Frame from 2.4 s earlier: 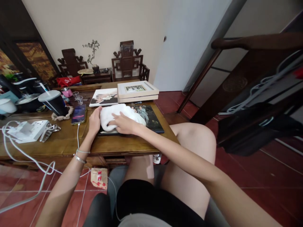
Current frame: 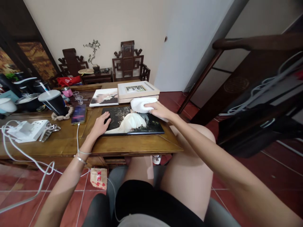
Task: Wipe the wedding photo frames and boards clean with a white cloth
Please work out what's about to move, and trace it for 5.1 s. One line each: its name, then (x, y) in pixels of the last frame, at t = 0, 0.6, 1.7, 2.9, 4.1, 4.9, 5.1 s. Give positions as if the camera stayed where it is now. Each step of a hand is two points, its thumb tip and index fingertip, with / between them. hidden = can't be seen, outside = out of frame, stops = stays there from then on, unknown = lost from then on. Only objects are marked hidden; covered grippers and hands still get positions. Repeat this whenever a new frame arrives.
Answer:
white fluffy cloth: (144, 105) (144, 112) (143, 103) (142, 121) (133, 114) (131, 123) (127, 109)
right hand: (153, 114)/(144, 114) (155, 118)/(147, 119) (149, 108)/(143, 108) (151, 135)/(136, 133) (134, 121)/(124, 120) (137, 133)/(124, 134) (126, 115)/(117, 113)

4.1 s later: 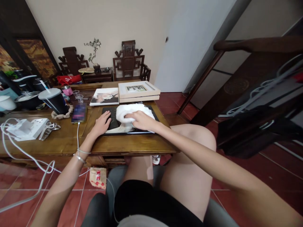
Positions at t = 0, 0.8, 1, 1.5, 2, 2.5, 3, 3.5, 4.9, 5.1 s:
white fluffy cloth: (134, 113) (132, 123) (128, 108) (134, 128) (135, 111) (140, 123) (123, 106) (142, 104) (153, 130) (146, 114)
left hand: (111, 119)/(112, 113) (110, 118)/(112, 113) (110, 119)/(112, 113) (109, 118)/(112, 113) (106, 114)/(109, 109) (111, 118)/(112, 112) stops
right hand: (135, 120)/(124, 119) (138, 132)/(125, 134) (127, 115)/(118, 113) (146, 140)/(130, 140) (130, 122)/(121, 118) (150, 135)/(136, 134) (117, 108)/(110, 106) (143, 109)/(135, 108) (170, 143)/(157, 146) (156, 120)/(147, 121)

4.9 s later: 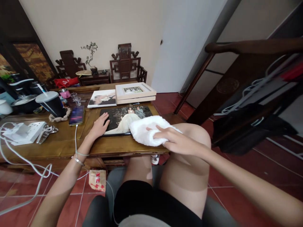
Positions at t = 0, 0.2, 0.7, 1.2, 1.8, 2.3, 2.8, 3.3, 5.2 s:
white fluffy cloth: (150, 131) (143, 115) (144, 117) (133, 108) (135, 131) (128, 106) (128, 123) (125, 112) (120, 107)
right hand: (166, 143)/(154, 146) (153, 120)/(144, 122) (152, 130)/(139, 131) (137, 113)/(128, 113) (144, 143)/(128, 143) (129, 111)/(119, 109) (133, 130)/(121, 131) (123, 121)/(114, 118) (120, 110)/(114, 109)

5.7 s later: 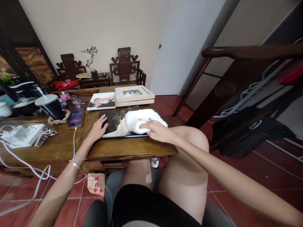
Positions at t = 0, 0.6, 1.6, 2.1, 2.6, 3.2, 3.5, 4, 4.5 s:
white fluffy cloth: (143, 121) (138, 107) (138, 107) (147, 134) (136, 107) (138, 124) (132, 108) (135, 131) (127, 109)
right hand: (152, 134)/(140, 134) (143, 112)/(136, 112) (143, 110)/(136, 110) (162, 145)/(149, 147) (141, 112)/(134, 113) (146, 131)/(135, 132) (132, 115)/(124, 113) (145, 144)/(130, 144) (127, 115)/(118, 112)

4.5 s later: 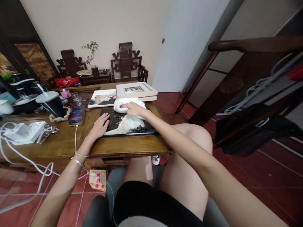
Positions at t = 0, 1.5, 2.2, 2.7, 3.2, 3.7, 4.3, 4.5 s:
white fluffy cloth: (129, 106) (129, 118) (126, 127) (138, 109) (117, 108) (144, 117) (139, 104) (140, 105)
right hand: (129, 112)/(119, 110) (131, 127)/(120, 126) (134, 138)/(122, 138) (133, 114)/(126, 112) (118, 111)/(111, 110) (152, 130)/(140, 130) (145, 109)/(139, 109) (146, 112)/(139, 113)

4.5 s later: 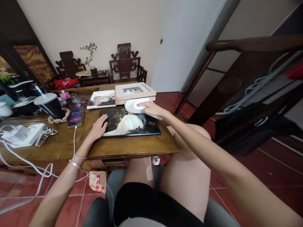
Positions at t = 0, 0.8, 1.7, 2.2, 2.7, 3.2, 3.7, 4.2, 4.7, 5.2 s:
white fluffy cloth: (138, 106) (139, 109) (138, 113) (141, 117) (132, 111) (134, 123) (126, 110) (128, 125) (124, 109) (126, 127)
right hand: (145, 113)/(138, 113) (144, 115)/(137, 116) (143, 120)/(139, 121) (145, 130)/(137, 130) (134, 117)/(128, 117) (135, 137)/(126, 135) (125, 115)/(119, 114) (126, 138)/(118, 136) (119, 115)/(113, 112) (125, 141)/(118, 140)

